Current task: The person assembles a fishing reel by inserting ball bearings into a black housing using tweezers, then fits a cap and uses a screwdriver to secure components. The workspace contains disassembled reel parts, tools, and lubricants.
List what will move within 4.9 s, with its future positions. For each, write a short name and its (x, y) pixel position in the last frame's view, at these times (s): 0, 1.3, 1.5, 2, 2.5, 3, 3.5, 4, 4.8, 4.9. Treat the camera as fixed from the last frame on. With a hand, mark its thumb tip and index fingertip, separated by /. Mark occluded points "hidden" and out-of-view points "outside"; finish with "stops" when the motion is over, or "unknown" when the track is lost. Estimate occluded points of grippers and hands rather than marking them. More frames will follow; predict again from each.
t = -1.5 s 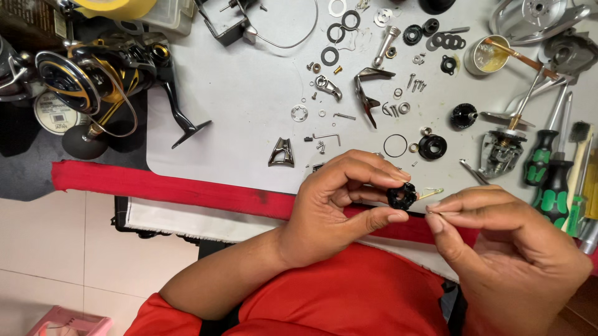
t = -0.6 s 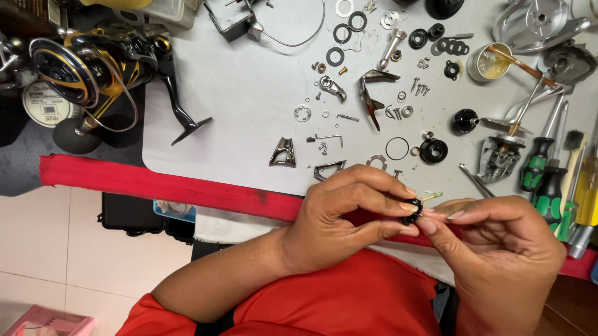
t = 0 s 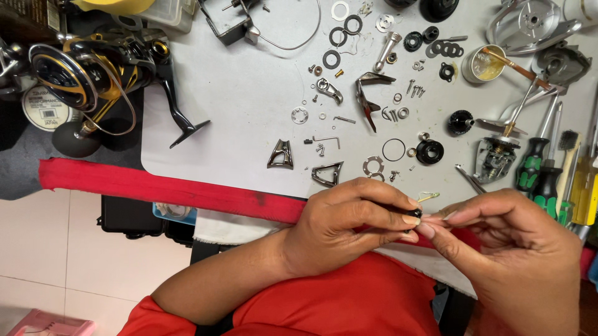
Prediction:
black round bearing housing: (411, 215) (417, 203) (412, 197) (404, 191) (403, 192) (403, 196) (409, 201) (410, 203) (412, 208) (413, 208)
left hand: (406, 238)/(411, 222) (409, 222)/(405, 199) (403, 215)/(396, 191) (398, 207)/(398, 169) (398, 209)/(398, 174) (400, 215)/(396, 180) (405, 224)/(400, 189) (409, 224)/(403, 194) (409, 225)/(405, 201) (409, 226)/(405, 202)
right hand: (421, 226)/(451, 220) (425, 215)/(459, 204) (433, 211)/(459, 197) (405, 201)/(411, 189) (397, 200)/(410, 186) (427, 195)/(432, 196) (428, 215)/(446, 219) (421, 215)/(447, 224) (425, 218)/(459, 227) (424, 220)/(458, 228)

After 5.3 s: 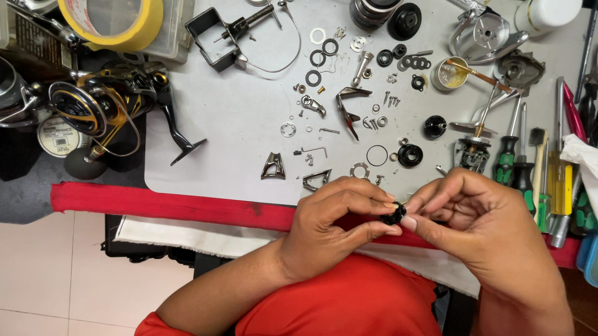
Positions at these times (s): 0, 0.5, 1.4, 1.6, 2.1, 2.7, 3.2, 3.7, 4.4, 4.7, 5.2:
black round bearing housing: (394, 214) (393, 208) (374, 186) (375, 185) (378, 188) (391, 193) (396, 199) (395, 196) (398, 206) (398, 207) (402, 213)
left hand: (394, 235)/(387, 210) (394, 227)/(380, 204) (383, 200)/(373, 167) (383, 202)/(372, 168) (385, 207)/(375, 175) (392, 207)/(387, 175) (401, 215)/(392, 180) (399, 214)/(392, 181) (400, 217)/(396, 190) (401, 217)/(399, 193) (399, 219)/(405, 207)
right hand: (407, 224)/(439, 216) (408, 220)/(415, 206) (400, 209)/(405, 213) (383, 207)/(393, 212) (394, 207)/(398, 213) (416, 198)/(420, 194) (419, 200)/(422, 191) (415, 200)/(420, 194) (406, 196)/(427, 196) (403, 197)/(429, 197) (403, 196)/(429, 200)

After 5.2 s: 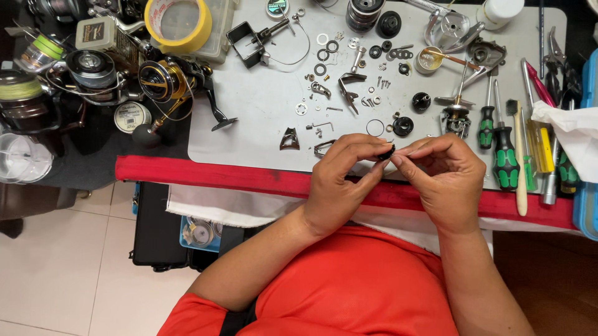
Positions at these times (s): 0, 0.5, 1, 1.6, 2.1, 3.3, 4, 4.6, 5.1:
black round bearing housing: (386, 152) (389, 155) (392, 158) (360, 129) (356, 130) (376, 142) (381, 145) stops
left hand: (386, 160)/(387, 145) (388, 163)/(390, 150) (389, 165)/(393, 152) (367, 145)/(356, 118) (365, 143)/(354, 118) (377, 155)/(370, 129) (382, 158)/(377, 132) (381, 158)/(377, 132) (377, 155)/(374, 134)
right hand: (393, 156)/(414, 157) (395, 160)/(417, 155) (396, 163)/(416, 153) (425, 156)/(431, 155) (384, 148)/(387, 142) (416, 153)/(417, 146) (418, 152)/(420, 150) (408, 154)/(410, 151) (402, 149)/(403, 147)

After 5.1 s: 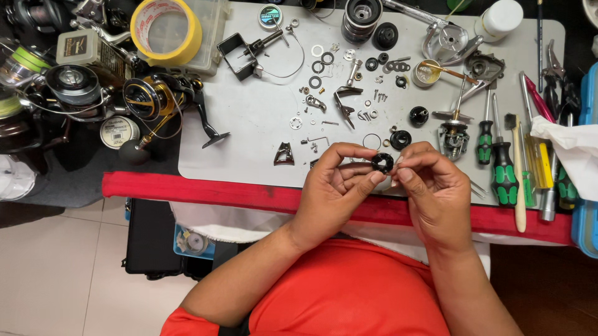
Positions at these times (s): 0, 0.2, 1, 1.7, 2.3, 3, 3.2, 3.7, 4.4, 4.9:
black round bearing housing: (382, 163) (381, 162) (383, 167) (386, 170) (384, 166) (345, 148) (368, 150) (362, 153) (369, 156) (370, 161)
left hand: (375, 173)/(372, 152) (380, 176)/(376, 149) (382, 180)/(379, 155) (382, 181)/(380, 158) (381, 177)/(378, 148) (344, 163)/(344, 136) (359, 162)/(359, 138) (360, 168)/(358, 142) (373, 181)/(367, 146) (375, 183)/(367, 148)
right hand: (401, 167)/(402, 165) (400, 166)/(401, 163) (399, 166)/(401, 163) (400, 166)/(403, 163) (400, 173)/(408, 157) (423, 173)/(426, 165) (391, 179)/(392, 168) (378, 172)/(381, 169) (401, 167)/(403, 164) (398, 168)/(402, 165)

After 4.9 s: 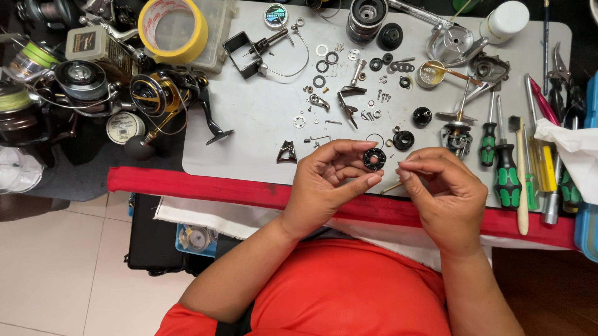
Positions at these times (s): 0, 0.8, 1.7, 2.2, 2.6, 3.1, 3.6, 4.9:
black round bearing housing: (374, 159) (375, 159) (365, 191) (361, 193) (375, 205) (360, 196) (347, 171) (385, 177)
silver metal ring: (363, 167) (363, 167) (363, 167) (363, 167) (363, 167) (363, 167) (363, 167) (402, 184)
left hand: (378, 181)/(371, 146) (378, 181)/(373, 148) (363, 204)/(362, 181) (358, 204)/(357, 184) (374, 220)/(370, 201) (360, 211)/(355, 188) (345, 184)/(344, 159) (376, 189)/(384, 163)
right hand: (401, 167)/(405, 163) (393, 172)/(404, 166) (420, 179)/(424, 173) (401, 173)/(403, 168) (377, 220)/(385, 193) (389, 194)/(393, 177) (363, 172)/(369, 159) (413, 195)/(409, 191)

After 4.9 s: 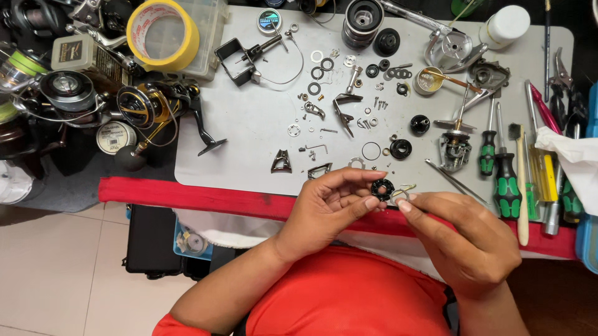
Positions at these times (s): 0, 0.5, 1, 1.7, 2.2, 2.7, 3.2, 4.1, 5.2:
black round bearing housing: (382, 189) (380, 197) (381, 197) (379, 195) (379, 197) (379, 197) (380, 198) stops
silver metal ring: (400, 197) (409, 196) (409, 187) (409, 183) (415, 178) (416, 175) (413, 188) (387, 204) (384, 202)
left hand: (373, 202)/(381, 175) (370, 210)/(380, 182) (370, 212)/(381, 184) (369, 210)/(373, 187) (370, 210)/(376, 187) (368, 208)/(376, 185) (364, 198)/(378, 185) (366, 203)/(375, 190) (368, 205)/(375, 192)
right hand: (411, 211)/(406, 206) (409, 203)/(412, 206) (408, 195)/(411, 197) (409, 186)/(417, 193) (417, 180)/(425, 186) (418, 179)/(423, 179) (415, 194)/(425, 197) (395, 224)/(394, 217) (397, 227)/(387, 212)

